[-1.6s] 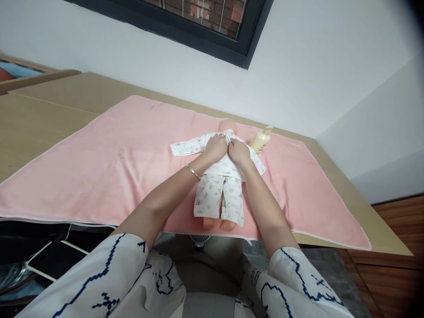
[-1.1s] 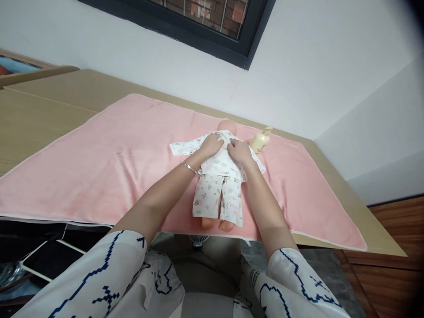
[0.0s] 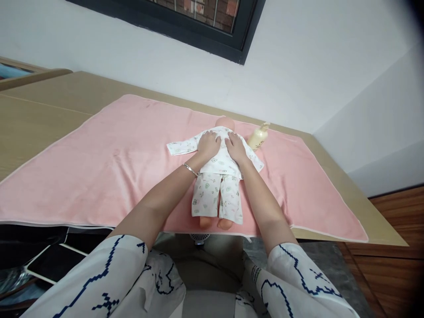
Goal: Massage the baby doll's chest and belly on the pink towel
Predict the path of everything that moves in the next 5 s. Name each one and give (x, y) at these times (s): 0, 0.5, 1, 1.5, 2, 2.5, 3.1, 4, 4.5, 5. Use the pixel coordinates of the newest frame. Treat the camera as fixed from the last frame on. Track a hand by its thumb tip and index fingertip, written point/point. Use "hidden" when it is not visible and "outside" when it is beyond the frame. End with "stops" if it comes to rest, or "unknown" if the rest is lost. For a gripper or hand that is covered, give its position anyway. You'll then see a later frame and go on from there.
right hand: (225, 137)/(227, 133) (227, 139)/(227, 134) (227, 137)/(226, 140) (224, 139)/(225, 142) (227, 138)/(226, 142) (228, 137)/(226, 139) (227, 138)/(226, 141) (227, 137)/(224, 138) (224, 140)/(223, 140) (225, 141)/(222, 142)

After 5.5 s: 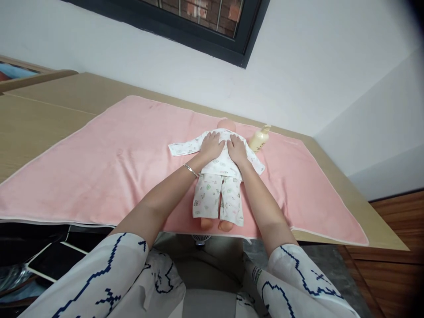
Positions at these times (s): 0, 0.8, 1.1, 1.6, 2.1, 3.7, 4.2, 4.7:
left hand: (223, 141)/(219, 133) (224, 141)/(219, 139) (222, 139)/(218, 135) (223, 139)/(218, 135) (223, 144)/(220, 142) (216, 128)/(221, 133) (243, 117)/(251, 120) (245, 120)/(256, 126)
right hand: (228, 140)/(228, 136) (230, 142)/(230, 137) (227, 142)/(224, 146) (227, 144)/(227, 145) (229, 142)/(227, 140) (226, 140)/(224, 132) (271, 127)/(274, 113) (258, 134)/(257, 125)

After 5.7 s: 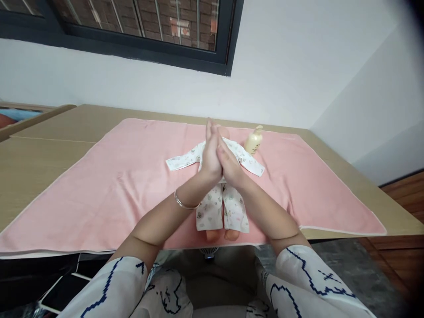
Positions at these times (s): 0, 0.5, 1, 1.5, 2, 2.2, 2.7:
left hand: (213, 126)/(218, 112) (205, 118)/(208, 112) (220, 133)/(233, 125) (205, 125)/(213, 110) (221, 135)/(226, 132) (213, 140)/(218, 142) (210, 143)/(216, 146)
right hand: (218, 143)/(211, 118) (217, 149)/(207, 130) (230, 134)/(223, 117) (217, 153)/(210, 121) (223, 139)/(224, 126) (215, 152)/(210, 143) (214, 152)/(210, 144)

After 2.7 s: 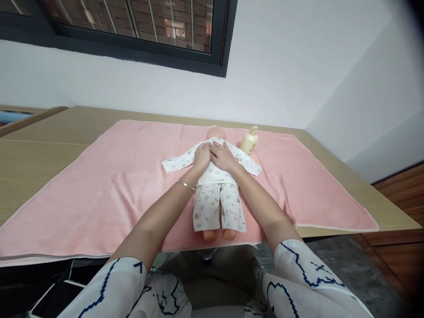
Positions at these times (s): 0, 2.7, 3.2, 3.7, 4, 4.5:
right hand: (211, 153)/(206, 146) (214, 150)/(212, 135) (216, 150)/(217, 142) (219, 149)/(221, 142) (214, 152)/(212, 144) (218, 150)/(219, 149)

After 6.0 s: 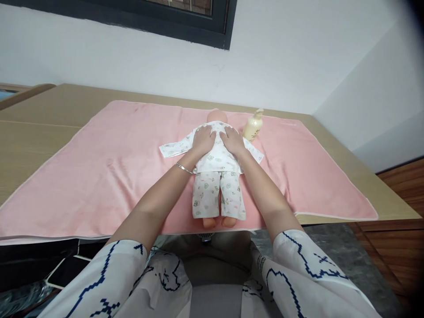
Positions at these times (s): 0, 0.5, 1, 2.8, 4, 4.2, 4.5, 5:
left hand: (214, 132)/(214, 129) (214, 133)/(215, 132) (216, 135)/(216, 135) (213, 132)/(214, 135) (216, 136)/(215, 131) (214, 135)/(212, 127) (209, 134)/(208, 127) (205, 132)/(201, 123)
right hand: (221, 133)/(223, 128) (220, 137)/(222, 141) (222, 134)/(222, 136) (221, 134)/(221, 136) (220, 135)/(220, 135) (221, 134)/(218, 134) (225, 131)/(225, 119) (211, 136)/(209, 130)

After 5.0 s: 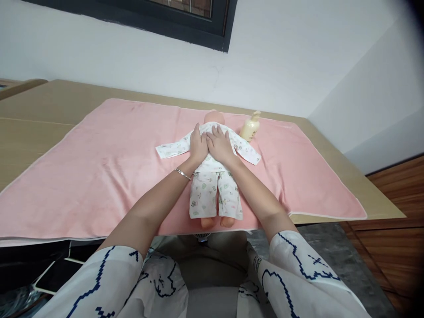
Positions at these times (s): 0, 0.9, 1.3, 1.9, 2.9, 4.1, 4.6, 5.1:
left hand: (203, 133)/(199, 123) (205, 114)/(211, 110) (237, 103)/(246, 113) (217, 118)/(235, 120) (216, 116)/(225, 104) (214, 110)/(227, 97) (193, 101)/(196, 93) (201, 121)/(208, 125)
right hand: (209, 137)/(207, 130) (246, 121)/(249, 107) (251, 120)/(253, 107) (228, 117)/(229, 107) (224, 127)/(219, 95) (209, 135)/(196, 109) (209, 126)/(193, 119) (208, 140)/(201, 134)

